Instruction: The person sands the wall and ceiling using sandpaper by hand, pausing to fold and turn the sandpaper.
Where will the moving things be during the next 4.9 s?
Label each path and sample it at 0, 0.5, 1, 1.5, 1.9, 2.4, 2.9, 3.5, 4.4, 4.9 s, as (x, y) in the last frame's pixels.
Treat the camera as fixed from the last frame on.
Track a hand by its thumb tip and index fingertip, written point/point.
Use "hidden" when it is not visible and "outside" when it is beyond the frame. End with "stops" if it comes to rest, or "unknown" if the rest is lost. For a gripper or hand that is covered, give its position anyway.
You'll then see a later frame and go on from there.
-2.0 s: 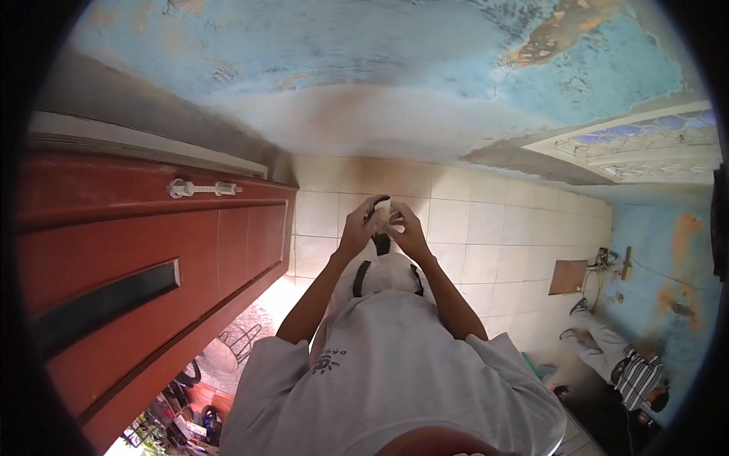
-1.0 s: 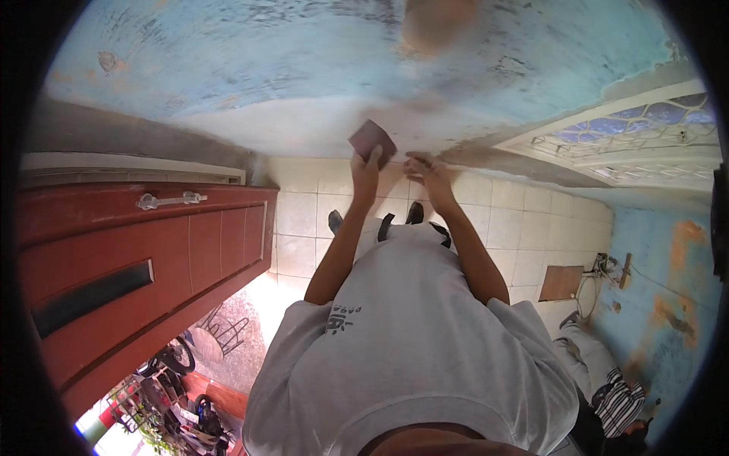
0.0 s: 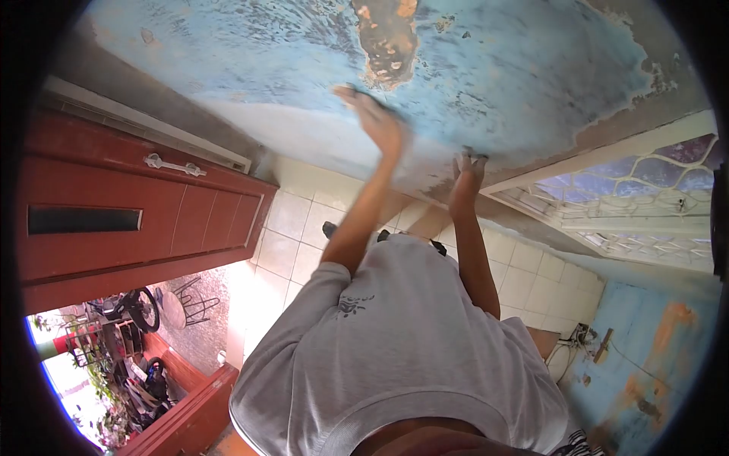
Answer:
folded brown sandpaper: (358, 97) (311, 74) (325, 61) (346, 77) (323, 73) (364, 92) (389, 106) (367, 101) (353, 106) (368, 113)
left hand: (362, 94)/(345, 88) (328, 71)/(312, 66) (339, 60)/(303, 55) (363, 79)/(333, 73) (334, 71)/(316, 67) (370, 92)/(348, 85) (398, 109)/(376, 100) (373, 100)/(352, 93) (350, 101)/(335, 99) (353, 108)/(365, 105)
right hand: (466, 154)/(478, 148) (477, 158)/(475, 156) (475, 159)/(477, 153) (472, 158)/(477, 147) (482, 162)/(504, 157) (487, 163)/(505, 157) (487, 163)/(505, 158) (490, 162)/(507, 158) (493, 164)/(501, 155) (497, 166)/(508, 159)

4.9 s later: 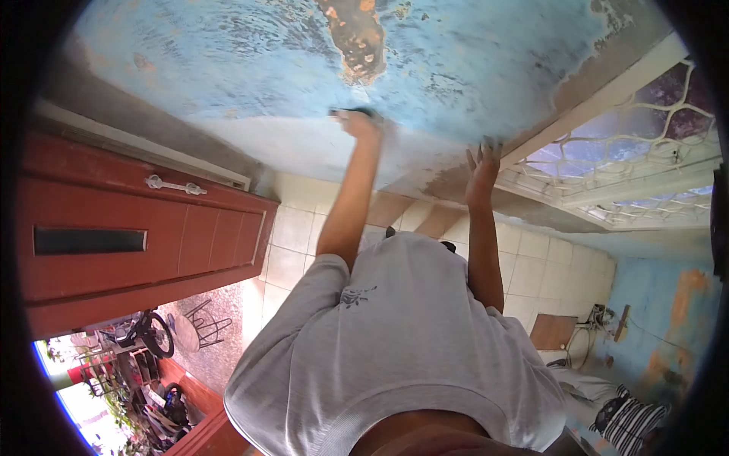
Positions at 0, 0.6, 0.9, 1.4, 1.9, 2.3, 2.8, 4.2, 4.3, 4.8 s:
folded brown sandpaper: (354, 113) (386, 121) (352, 116) (317, 120) (344, 259) (320, 272) (286, 227) (336, 113) (302, 110) (322, 113)
left hand: (339, 110)/(350, 106) (364, 116)/(372, 109) (333, 108)/(348, 104) (296, 124)/(308, 118) (334, 255)/(334, 255) (316, 277)/(315, 270) (289, 233)/(292, 222) (196, 127)/(187, 108) (207, 126)/(196, 106) (232, 119)/(216, 100)
right hand: (484, 145)/(495, 138) (481, 147)/(496, 140) (487, 161)/(503, 152) (481, 200)/(493, 192) (353, 266)/(361, 241) (312, 283)/(322, 258) (287, 230)/(278, 210) (330, 109)/(355, 114) (300, 106)/(326, 108) (315, 113)/(340, 113)

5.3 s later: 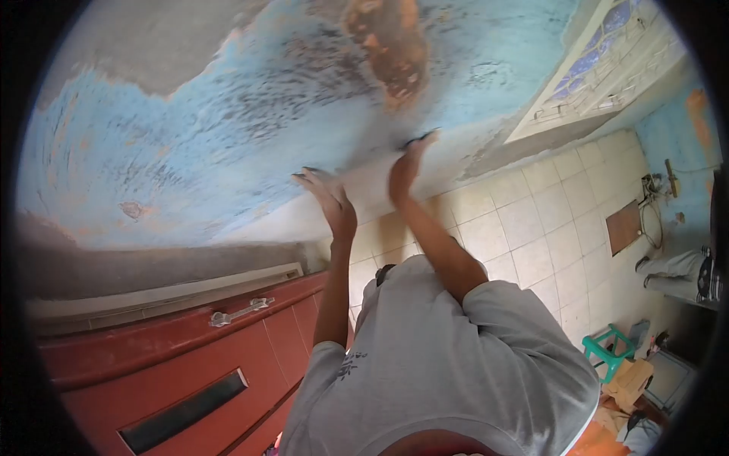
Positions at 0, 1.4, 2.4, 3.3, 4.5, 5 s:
folded brown sandpaper: (419, 140) (474, 117) (437, 129) (319, 180) (447, 127) (469, 125)
left hand: (336, 181)/(303, 170) (382, 162)/(349, 154) (293, 201)/(262, 199) (252, 230)/(223, 218) (290, 217)/(260, 202) (361, 192)/(332, 176)
right hand: (416, 141)/(436, 131) (470, 126)/(481, 116) (429, 133)/(447, 121) (313, 183)/(337, 168) (445, 124)/(462, 121) (466, 125)/(466, 119)

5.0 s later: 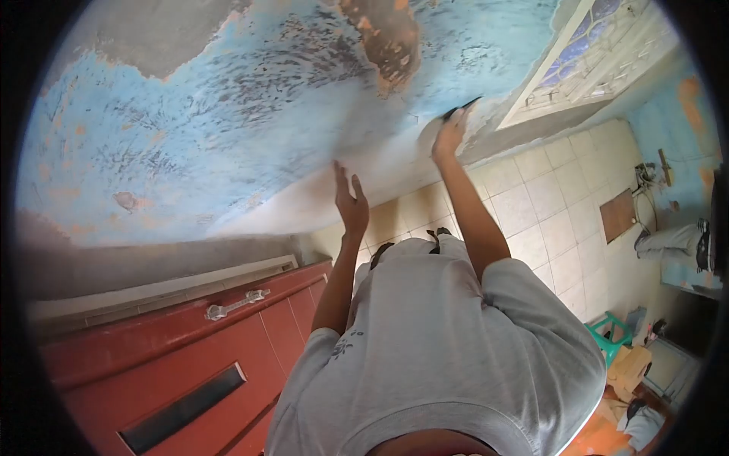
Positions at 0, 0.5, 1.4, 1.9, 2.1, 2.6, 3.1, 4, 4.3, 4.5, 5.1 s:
folded brown sandpaper: (461, 109) (437, 206) (459, 275) (503, 239) (531, 221) (501, 200) (463, 100) (399, 134) (447, 108) (388, 135) (438, 113)
left hand: (355, 176)/(326, 161) (421, 207)/(419, 203) (458, 285)/(445, 266) (502, 250)/(493, 233) (532, 220)/(526, 208) (504, 198)/(490, 197) (464, 97)/(442, 107) (398, 131)/(398, 124) (451, 104)/(430, 116) (390, 132)/(388, 128) (436, 110)/(414, 119)
right hand: (458, 109)/(458, 104) (444, 197)/(438, 195) (469, 267)/(477, 269) (515, 235)/(516, 237) (545, 213)/(548, 215) (550, 176)/(545, 172) (551, 84)/(565, 60) (530, 82)/(532, 51) (526, 79)/(532, 49) (528, 79)/(534, 49) (522, 77)/(536, 49)

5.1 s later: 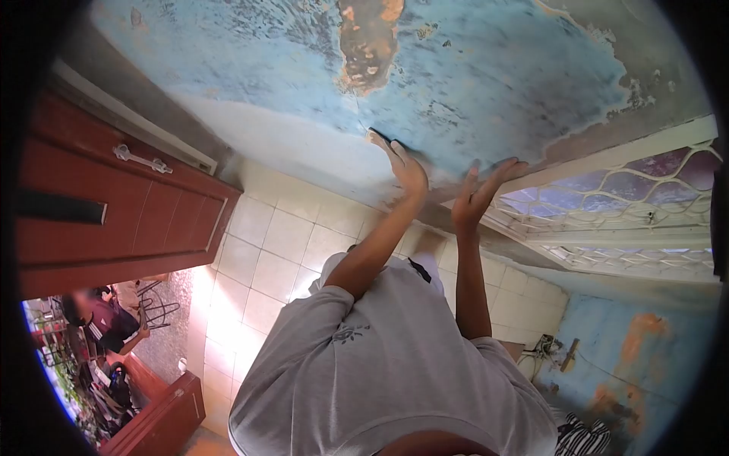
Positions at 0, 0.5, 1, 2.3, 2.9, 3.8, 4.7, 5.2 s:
folded brown sandpaper: (386, 142) (364, 137) (366, 148) (270, 271) (205, 242) (237, 164) (215, 94) (269, 107)
left hand: (385, 138)/(364, 131) (369, 134)/(349, 128) (372, 149)/(362, 137) (262, 275)/(266, 263) (199, 242)/(203, 223) (169, 105)/(172, 89) (171, 88)/(161, 69) (174, 89)/(164, 69)
right hand: (477, 170)/(514, 159) (442, 167)/(478, 151) (439, 184)/(464, 159) (272, 275)/(271, 267) (204, 240)/(207, 234) (237, 160)/(246, 158) (209, 92)/(227, 96) (260, 104)/(278, 110)

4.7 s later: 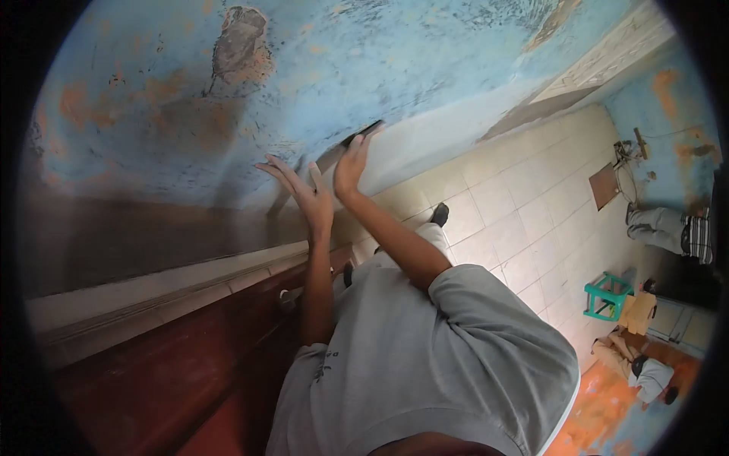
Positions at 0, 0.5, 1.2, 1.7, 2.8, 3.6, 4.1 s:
folded brown sandpaper: (364, 133) (416, 112) (480, 90) (520, 80) (546, 74) (560, 74) (494, 90)
left hand: (310, 163)/(269, 154) (314, 162)/(271, 152) (368, 142)/(330, 135) (429, 115)/(389, 110) (455, 99)/(418, 95) (471, 82)/(434, 90) (480, 112)/(453, 104)
right hand: (360, 135)/(379, 127) (409, 115)/(422, 110) (474, 91)/(480, 89) (510, 81)/(516, 77) (546, 74)/(545, 73) (557, 67)/(545, 65) (496, 97)/(485, 100)

